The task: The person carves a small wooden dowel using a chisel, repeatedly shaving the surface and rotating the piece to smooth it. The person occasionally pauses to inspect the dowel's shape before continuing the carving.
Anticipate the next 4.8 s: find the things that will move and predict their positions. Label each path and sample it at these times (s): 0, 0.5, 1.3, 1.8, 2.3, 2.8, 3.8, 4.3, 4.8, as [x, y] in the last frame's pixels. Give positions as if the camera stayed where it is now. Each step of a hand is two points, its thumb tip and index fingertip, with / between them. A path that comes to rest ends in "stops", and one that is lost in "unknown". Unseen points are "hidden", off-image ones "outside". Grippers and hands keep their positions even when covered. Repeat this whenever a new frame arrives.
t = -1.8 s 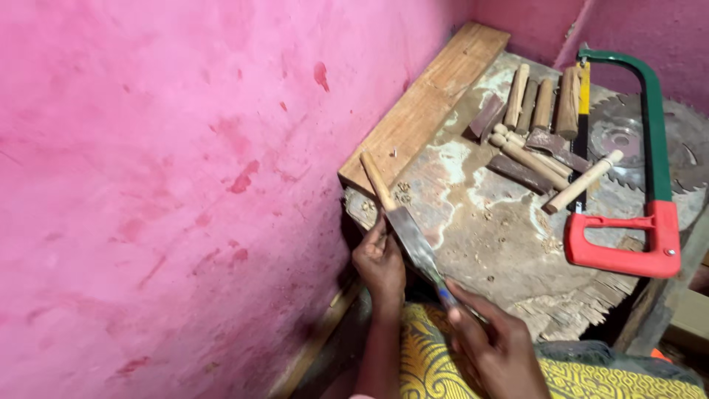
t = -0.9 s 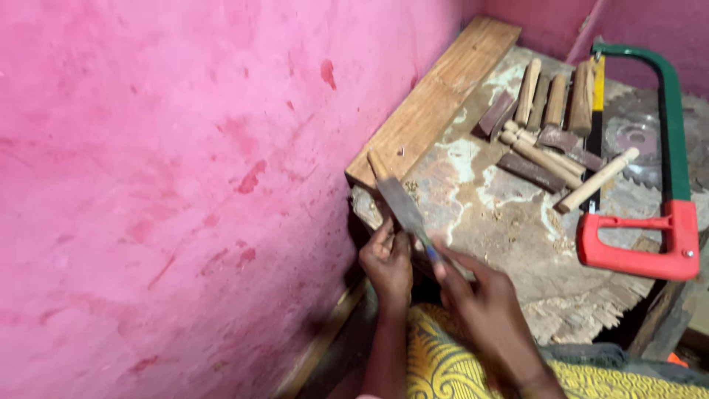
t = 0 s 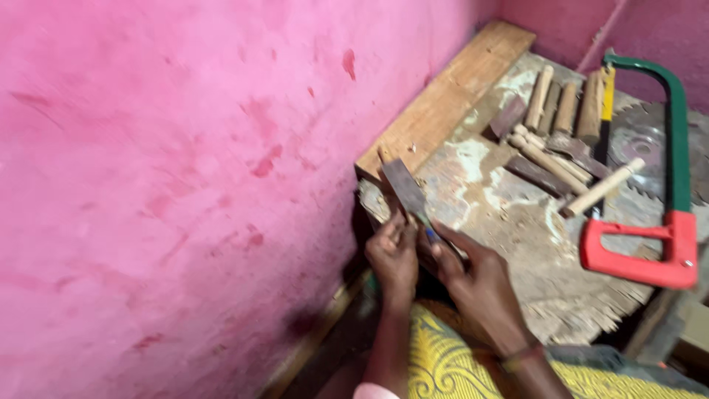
wide-bladed chisel: [422, 218] [438, 246] [451, 286] [446, 285] [456, 280] [459, 281] [448, 269] [425, 231] [446, 261]
left hand: [413, 226]/[408, 210] [406, 230]/[399, 208] [398, 220]/[383, 202] [402, 222]/[388, 196] [405, 224]/[394, 200] [411, 228]/[395, 202] [405, 223]/[395, 201] [406, 227]/[396, 201] [404, 224]/[389, 198]
right hand: [439, 260]/[440, 238] [440, 263]/[445, 241] [470, 321]/[449, 316] [459, 318]/[458, 288] [472, 320]/[465, 296] [477, 321]/[472, 295] [458, 307]/[459, 280] [436, 260]/[436, 236] [461, 304]/[460, 276]

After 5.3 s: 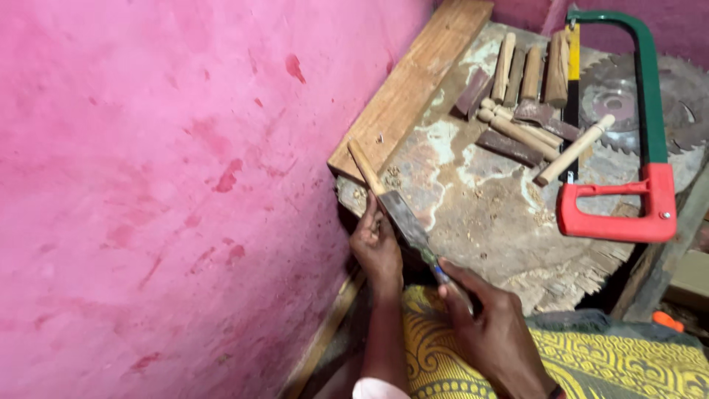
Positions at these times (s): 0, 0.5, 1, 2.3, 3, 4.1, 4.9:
wide-bladed chisel: [427, 254] [421, 249] [427, 255] [429, 255] [427, 251] [418, 236] [410, 219]
right hand: [447, 296]/[449, 267] [438, 284]/[439, 256] [441, 283]/[443, 255] [439, 282]/[445, 255] [440, 278]/[441, 248] [429, 262]/[433, 238] [430, 252]/[431, 226]

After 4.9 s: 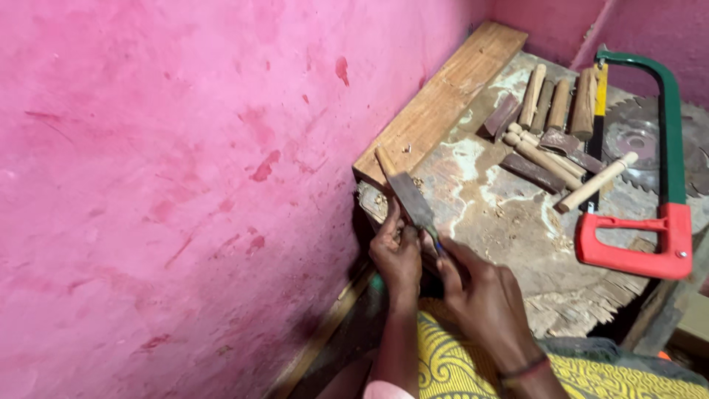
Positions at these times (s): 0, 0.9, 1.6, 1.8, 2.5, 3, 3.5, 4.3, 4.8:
wide-bladed chisel: [430, 231] [432, 230] [439, 261] [437, 257] [438, 261] [429, 257] [434, 267] [430, 262] [424, 245]
left hand: [412, 225]/[396, 198] [416, 223]/[397, 196] [405, 227]/[389, 197] [404, 227]/[387, 198] [403, 227]/[385, 198] [397, 227]/[383, 199] [397, 227]/[383, 198] [400, 226]/[387, 201] [397, 232]/[385, 203]
right hand: [448, 265]/[450, 240] [444, 257]/[445, 230] [450, 288]/[452, 264] [448, 286]/[450, 263] [453, 293]/[451, 273] [443, 287]/[445, 270] [444, 291]/[445, 270] [437, 289]/[443, 266] [433, 272]/[434, 250]

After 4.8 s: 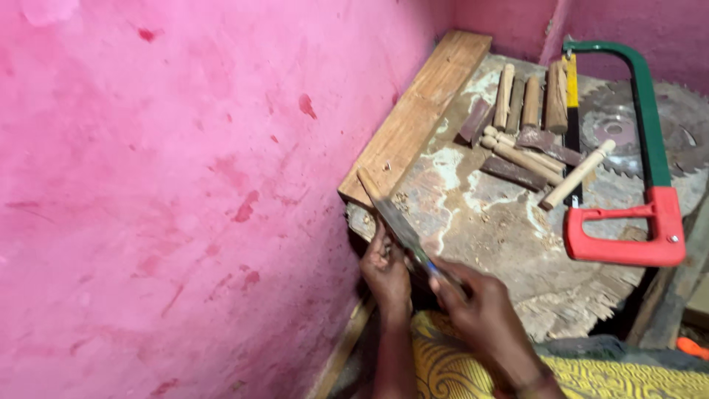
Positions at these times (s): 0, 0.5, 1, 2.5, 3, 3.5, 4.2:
wide-bladed chisel: [421, 256] [427, 262] [426, 265] [427, 265] [416, 250] [426, 259] [423, 241]
left hand: [398, 245]/[382, 218] [397, 241]/[380, 216] [396, 239]/[381, 214] [396, 240]/[378, 216] [399, 243]/[381, 217] [398, 244]/[382, 219] [411, 235]/[390, 213]
right hand: [433, 283]/[432, 260] [440, 291]/[441, 269] [437, 288]/[438, 265] [444, 302]/[441, 280] [434, 285]/[431, 261] [438, 284]/[441, 259] [439, 269]/[440, 243]

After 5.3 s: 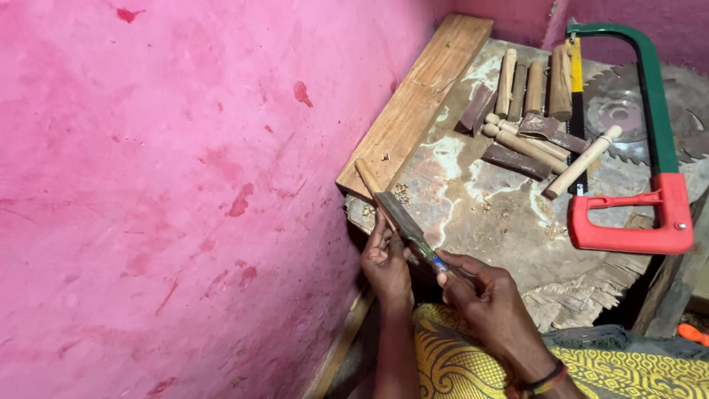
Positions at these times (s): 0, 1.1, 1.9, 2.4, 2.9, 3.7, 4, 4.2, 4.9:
right hand: [447, 289]/[445, 272] [438, 276]/[442, 254] [437, 271]/[439, 242] [438, 272]/[441, 246] [441, 289]/[441, 267] [441, 280]/[438, 261] [440, 279]/[437, 262] [439, 277]/[433, 258] [433, 269]/[434, 243]

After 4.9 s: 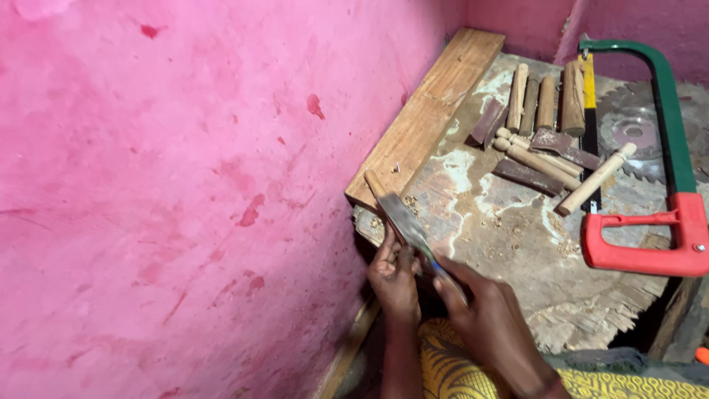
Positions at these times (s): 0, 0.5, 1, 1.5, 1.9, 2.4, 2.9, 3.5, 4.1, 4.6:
light wooden dowel: [382, 199] [390, 205] [391, 202] [393, 199] [393, 198] [386, 199] [394, 200] [395, 196] [396, 195] [400, 192]
wide-bladed chisel: [427, 252] [480, 255] [464, 292] [470, 294] [468, 294] [454, 287] [474, 269] [470, 291] [464, 279] [475, 283]
left hand: [409, 245]/[394, 223] [414, 239]/[396, 221] [412, 238]/[389, 214] [416, 237]/[399, 217] [415, 238]/[398, 218] [407, 236]/[390, 218] [417, 233]/[396, 215] [416, 230]/[397, 208] [417, 232]/[398, 213] [420, 231]/[403, 209]
right hand: [442, 284]/[443, 258] [498, 295]/[496, 271] [480, 334]/[484, 302] [488, 336]/[489, 300] [482, 332]/[486, 302] [471, 325]/[472, 293] [489, 310]/[493, 279] [486, 330]/[491, 300] [484, 317]/[485, 289] [495, 321]/[498, 291]

